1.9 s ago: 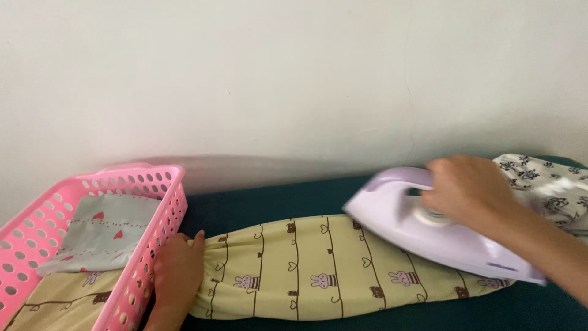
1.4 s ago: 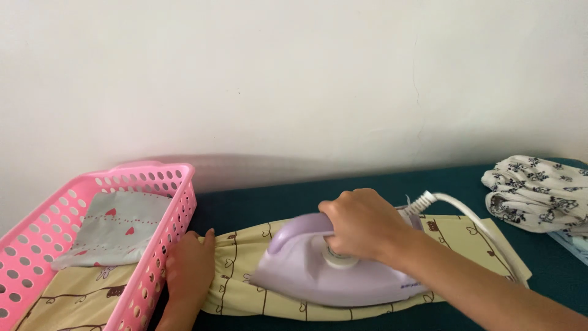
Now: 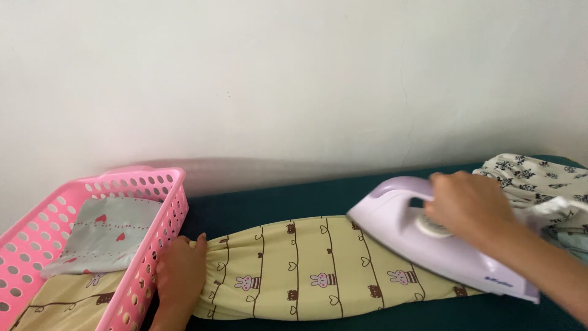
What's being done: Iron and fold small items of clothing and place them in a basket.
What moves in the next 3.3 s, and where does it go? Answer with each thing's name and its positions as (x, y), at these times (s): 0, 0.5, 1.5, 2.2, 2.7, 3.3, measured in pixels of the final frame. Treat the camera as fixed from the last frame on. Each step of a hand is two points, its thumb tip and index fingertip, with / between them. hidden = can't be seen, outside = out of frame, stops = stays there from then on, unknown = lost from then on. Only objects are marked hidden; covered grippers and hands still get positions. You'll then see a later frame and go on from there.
purple and white iron: (441, 239) (464, 235) (450, 237) (434, 239) (413, 234) (387, 234)
right hand: (432, 205)/(445, 202) (457, 203)/(464, 192) (446, 214)/(441, 192) (429, 218)/(422, 194) (404, 212)/(403, 196) (377, 210)/(383, 200)

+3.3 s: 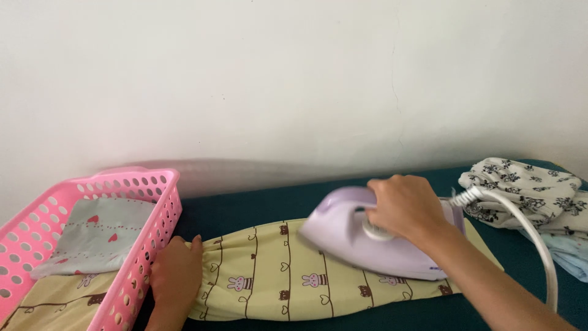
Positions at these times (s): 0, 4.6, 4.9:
purple and white iron: (381, 234) (569, 242) (569, 242)
yellow bunny-print pants: (335, 278) (203, 237) (304, 211)
right hand: (371, 210)/(378, 200) (363, 210)/(361, 205) (460, 171)/(456, 169)

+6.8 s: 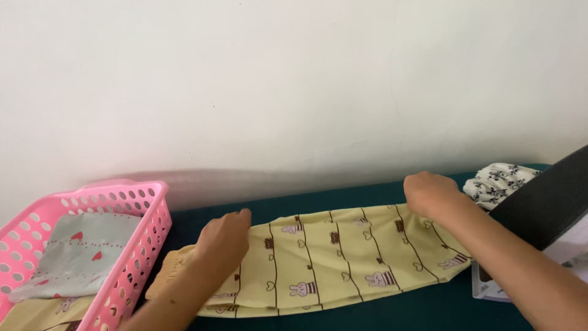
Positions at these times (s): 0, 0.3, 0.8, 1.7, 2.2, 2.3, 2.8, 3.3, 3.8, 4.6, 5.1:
left hand: (244, 236)/(245, 228) (344, 312)/(331, 261) (300, 237)/(301, 228) (284, 215)/(286, 209) (355, 295)/(337, 257) (353, 300)/(338, 266) (317, 229)/(316, 223) (348, 239)/(334, 211) (372, 294)/(371, 254) (285, 264)/(264, 228) (278, 262)/(256, 224)
right hand: (421, 209)/(425, 208) (424, 211)/(428, 214) (431, 214)/(439, 212) (413, 215)/(422, 202) (363, 241)/(367, 213) (373, 233)/(380, 207) (352, 288)/(350, 255) (362, 281)/(362, 246) (377, 251)/(384, 225) (375, 237)/(388, 212) (507, 251)/(553, 221)

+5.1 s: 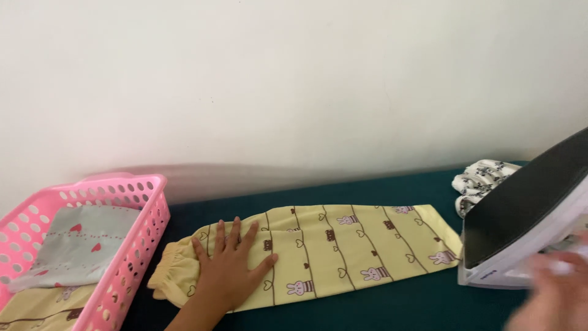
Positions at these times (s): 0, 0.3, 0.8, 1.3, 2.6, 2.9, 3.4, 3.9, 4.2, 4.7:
purple and white iron: (528, 211) (520, 205) (513, 199) (364, 238) (413, 232) (444, 228) (466, 235) (424, 250) (382, 250) (299, 266)
left hand: (275, 258)/(254, 221) (278, 260)/(255, 226) (270, 260)/(251, 229) (244, 251)/(227, 224) (276, 266)/(282, 240) (278, 264)/(280, 234) (271, 258)/(261, 222) (239, 251)/(234, 230) (196, 262)/(185, 240) (180, 256)/(171, 246)

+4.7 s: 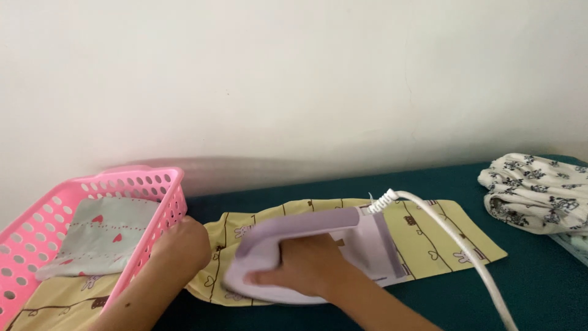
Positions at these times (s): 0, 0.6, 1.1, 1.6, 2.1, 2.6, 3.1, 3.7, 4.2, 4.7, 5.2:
purple and white iron: (317, 255) (309, 260) (304, 247) (316, 248) (362, 242) (409, 241) (508, 239) (407, 220) (450, 215) (501, 217) (428, 226)
left hand: (198, 244)/(189, 234) (206, 235)/(200, 230) (202, 234)/(201, 228) (205, 240)/(195, 230) (247, 236)/(248, 214) (267, 240)/(261, 217) stops
right hand: (251, 277)/(275, 241) (233, 271)/(259, 237) (235, 251)/(256, 224) (245, 254)/(261, 225) (297, 266)/(310, 231) (336, 255)/(353, 228) (426, 223)/(450, 215) (337, 213)/(358, 204) (379, 198)/(400, 183) (432, 191)/(458, 191) (357, 228)/(379, 211)

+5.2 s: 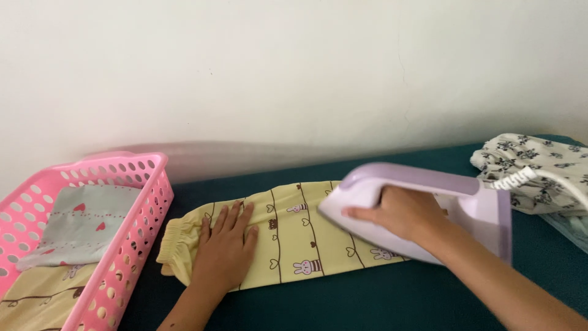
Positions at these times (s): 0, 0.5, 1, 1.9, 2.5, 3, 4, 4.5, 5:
purple and white iron: (418, 213) (402, 210) (377, 217) (292, 238) (293, 239) (419, 215) (583, 167) (566, 173) (553, 174)
left hand: (255, 230)/(248, 203) (255, 230)/(249, 203) (217, 211)/(215, 194) (165, 203)/(193, 198) (158, 203)/(191, 204) (234, 231)/(226, 208) (459, 237)/(443, 194) (452, 151)/(423, 152) (489, 216)/(476, 197)
right hand: (346, 216)/(369, 199) (330, 212)/(357, 199) (301, 227)/(313, 201) (221, 254)/(240, 212) (220, 258)/(239, 220) (342, 204)/(363, 186) outside (579, 114)/(566, 108) (539, 114)/(536, 115)

